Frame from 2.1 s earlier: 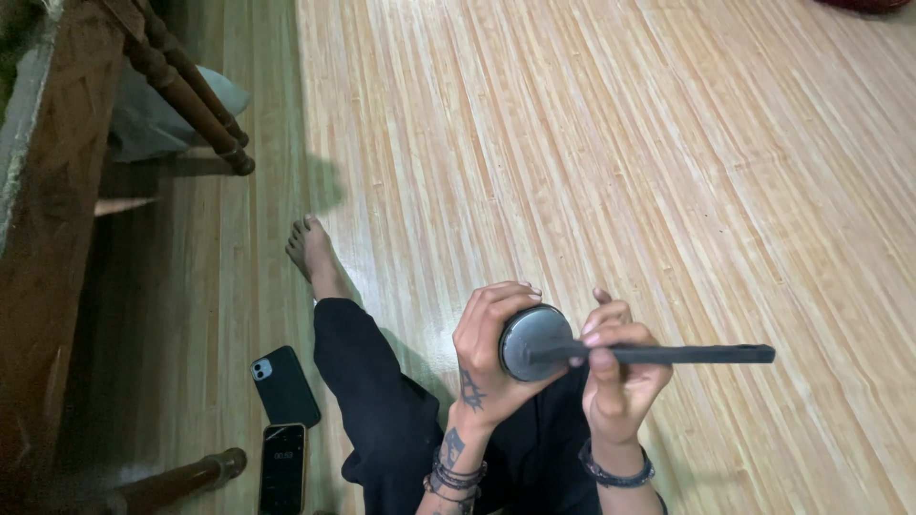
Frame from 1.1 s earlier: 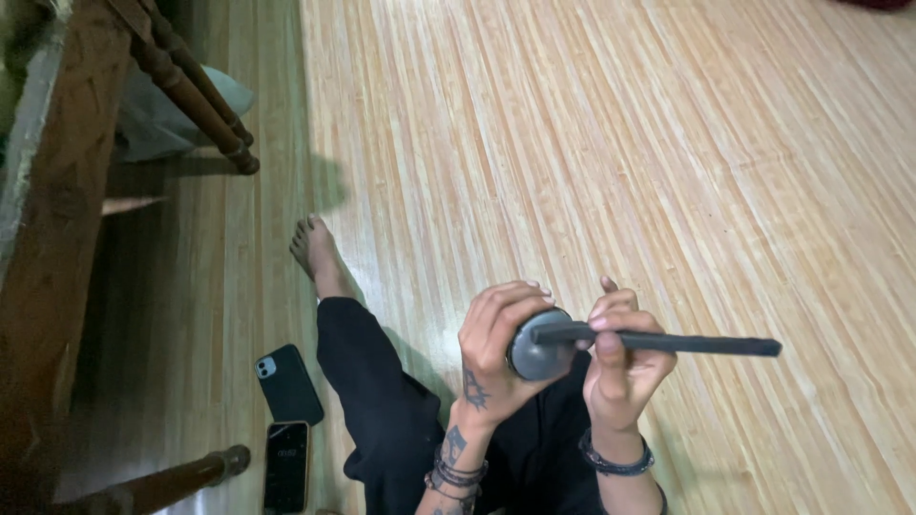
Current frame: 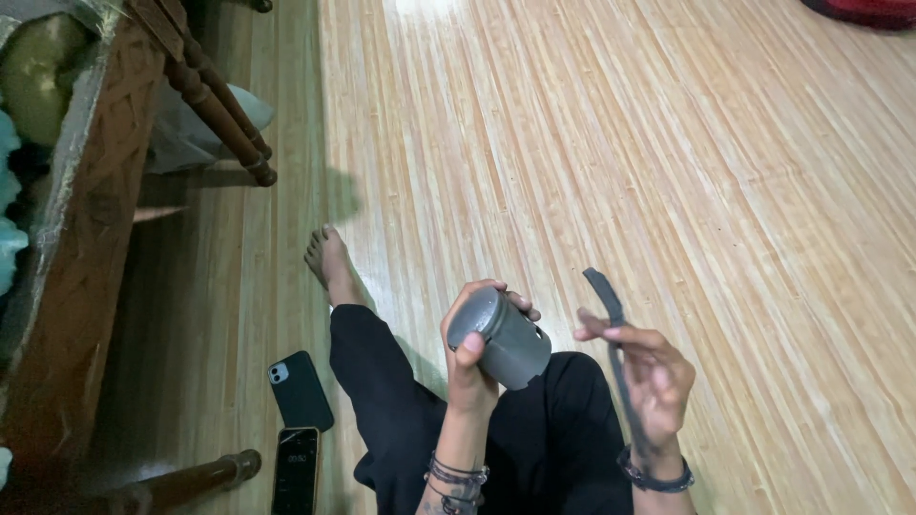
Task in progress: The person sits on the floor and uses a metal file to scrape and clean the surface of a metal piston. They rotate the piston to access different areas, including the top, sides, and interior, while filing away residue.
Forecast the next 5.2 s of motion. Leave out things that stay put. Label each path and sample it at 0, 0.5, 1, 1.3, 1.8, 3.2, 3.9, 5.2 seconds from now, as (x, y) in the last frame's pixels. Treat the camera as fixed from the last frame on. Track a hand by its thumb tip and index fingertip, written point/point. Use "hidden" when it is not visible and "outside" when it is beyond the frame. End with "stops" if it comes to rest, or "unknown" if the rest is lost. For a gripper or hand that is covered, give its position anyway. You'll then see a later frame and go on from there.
gray metal piston: (502, 338) (511, 341) (566, 361) (581, 374) (573, 394) (540, 367) (500, 358) (506, 226)
long black file tool with angled head: (618, 365) (609, 331) (623, 331) (645, 345) (645, 371) (637, 349) (673, 379) (593, 204)
left hand: (481, 335)/(506, 293) (493, 361)/(512, 290) (543, 406)/(536, 304) (568, 424)/(552, 324) (563, 444)/(546, 351) (590, 401)/(551, 325) (529, 401)/(488, 310) (472, 190)/(514, 186)
right hand: (655, 366)/(605, 337) (579, 364)/(607, 302) (593, 403)/(577, 327) (594, 420)/(597, 330) (579, 440)/(594, 345) (577, 360)/(585, 341) (689, 367)/(671, 368) (581, 201)/(575, 195)

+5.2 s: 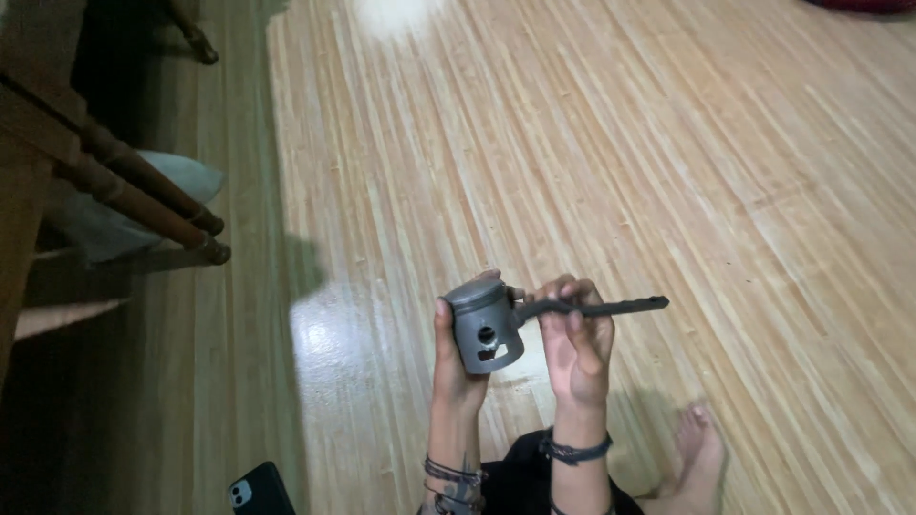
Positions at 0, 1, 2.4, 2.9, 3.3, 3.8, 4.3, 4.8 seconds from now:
gray metal piston: (485, 326) (528, 323) (540, 339) (518, 325) (518, 327) (527, 330) stops
long black file tool with angled head: (590, 309) (605, 321) (626, 318) (624, 327) (642, 330) (642, 331) (635, 333) (665, 314)
left hand: (439, 291)/(493, 270) (517, 312)/(532, 274) (528, 310)/(542, 288) (500, 312)/(512, 275) (497, 310)/(513, 275) (506, 317)/(528, 278) (501, 319)/(523, 279) (488, 322)/(529, 283)
right hand: (574, 309)/(567, 294) (579, 331)/(598, 316) (607, 326)/(622, 313) (579, 345)/(602, 333) (586, 348)/(612, 337) (592, 352)/(615, 340) (583, 357)/(607, 342) (633, 326)/(653, 316)

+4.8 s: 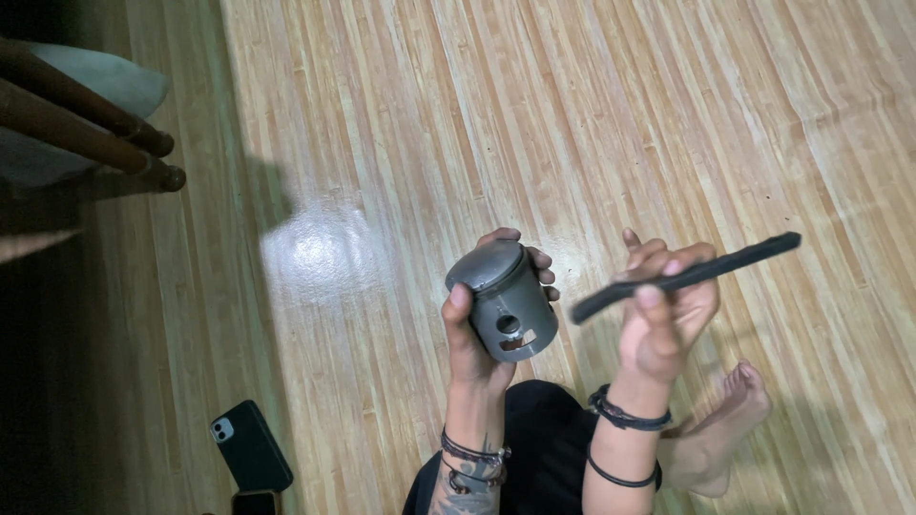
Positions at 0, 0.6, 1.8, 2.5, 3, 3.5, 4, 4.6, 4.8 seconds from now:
gray metal piston: (502, 300) (532, 287) (558, 300) (531, 313) (533, 313) (536, 319) (535, 329) (537, 323) (533, 377)
long black file tool with angled head: (684, 276) (670, 294) (687, 279) (685, 265) (645, 269) (646, 292) (645, 300) (654, 293) (660, 376)
left hand: (456, 288)/(515, 232) (509, 285)/(518, 223) (577, 304)/(569, 243) (508, 292)/(551, 260) (489, 264)/(543, 223) (494, 262)/(555, 228) (494, 266)/(572, 250) (487, 266)/(569, 241) (488, 317)/(562, 294)
right hand: (642, 290)/(669, 277) (615, 313)/(646, 301) (653, 294)/(679, 280) (658, 269)/(682, 257) (631, 278)/(643, 259) (616, 316)/(636, 291) (618, 333)/(637, 301) (633, 308)/(654, 285) (617, 400)/(650, 376)

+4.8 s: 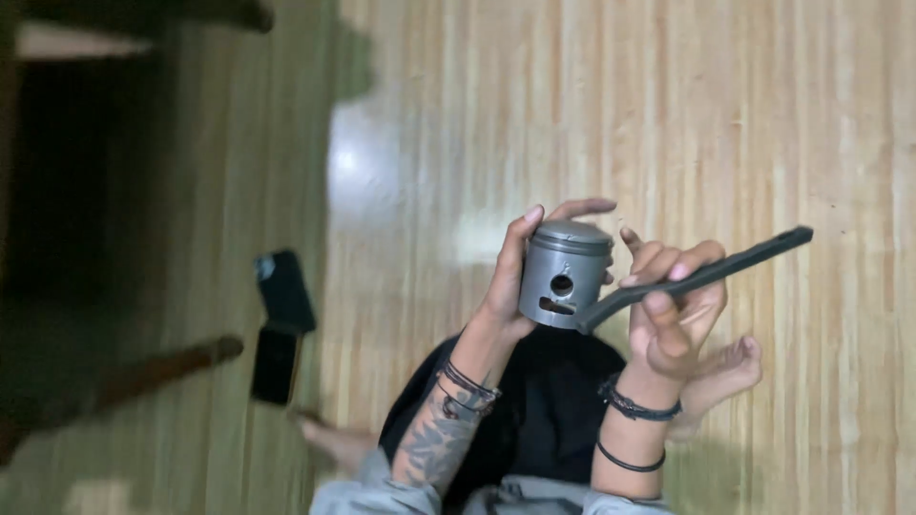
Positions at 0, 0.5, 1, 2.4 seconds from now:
gray metal piston: (565, 275) (534, 459) (501, 496) outside
long black file tool with angled head: (693, 279) (684, 486) outside outside
left hand: (537, 209)/(608, 205) (510, 394)/(580, 393) (464, 432)/(536, 423) outside/(493, 487)
right hand: (648, 295)/(680, 282) (633, 486)/(663, 472) outside outside

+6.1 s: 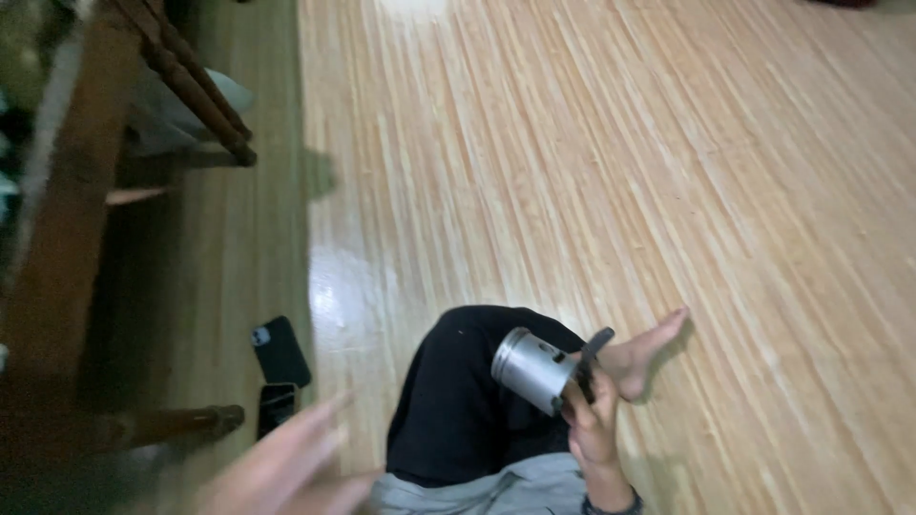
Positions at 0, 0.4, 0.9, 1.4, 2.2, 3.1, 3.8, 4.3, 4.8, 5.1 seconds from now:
gray metal piston: (535, 370) (519, 394) (512, 410) (505, 418) (493, 409) (487, 407) (487, 411) (487, 411) (466, 397) (476, 387)
long black file tool with angled head: (584, 360) (589, 391) (567, 400) (563, 409) (564, 403) (541, 422) (556, 401) (559, 402) (577, 381) (550, 439)
right hand: (562, 377)/(567, 364) (592, 395)/(563, 385) (549, 413)/(552, 401) (541, 442)/(549, 406) (527, 449)/(542, 413) (513, 457)/(528, 421) (525, 432)/(537, 404) (523, 443)/(536, 410) (576, 380)/(567, 366) (555, 414)/(554, 396)

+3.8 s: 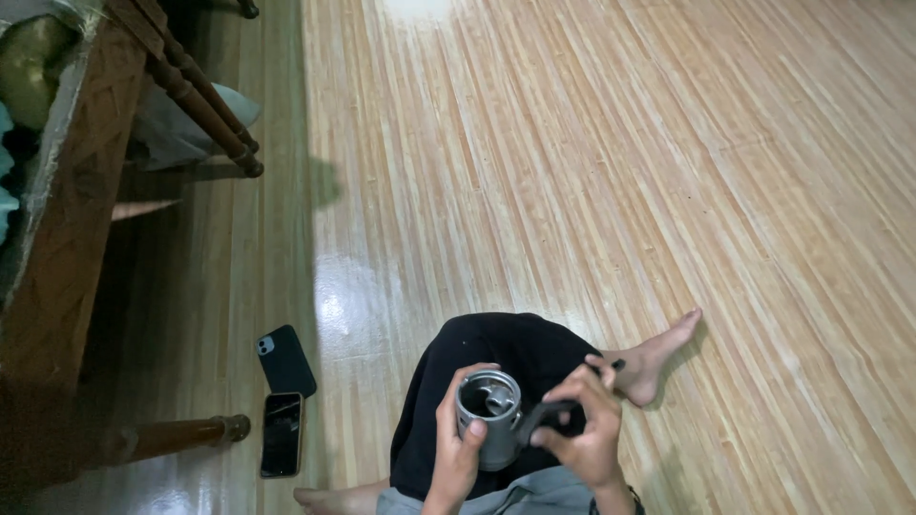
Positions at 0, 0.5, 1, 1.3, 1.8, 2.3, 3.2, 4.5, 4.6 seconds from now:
gray metal piston: (490, 416) (490, 416) (469, 401) (480, 391) (499, 401) (497, 420) (518, 434) (516, 440) (501, 428)
long black file tool with angled head: (563, 406) (566, 407) (586, 385) (558, 445) (654, 421) (637, 428) (654, 403) (620, 418) (600, 423)
left hand: (482, 415)/(498, 371) (484, 417)/(496, 371) (443, 391)/(477, 362) (474, 387)/(476, 343) (461, 388)/(501, 335) (465, 410)/(521, 355) (486, 419)/(531, 363) (486, 416)/(537, 384) (476, 411)/(526, 376)
right hand: (529, 438)/(543, 409) (527, 449)/(542, 415) (584, 384)/(576, 369) (563, 419)/(562, 400) (668, 434)/(662, 413) (631, 434)/(624, 404) (659, 417)/(627, 406) (613, 422)/(587, 422) (595, 427)/(570, 428)

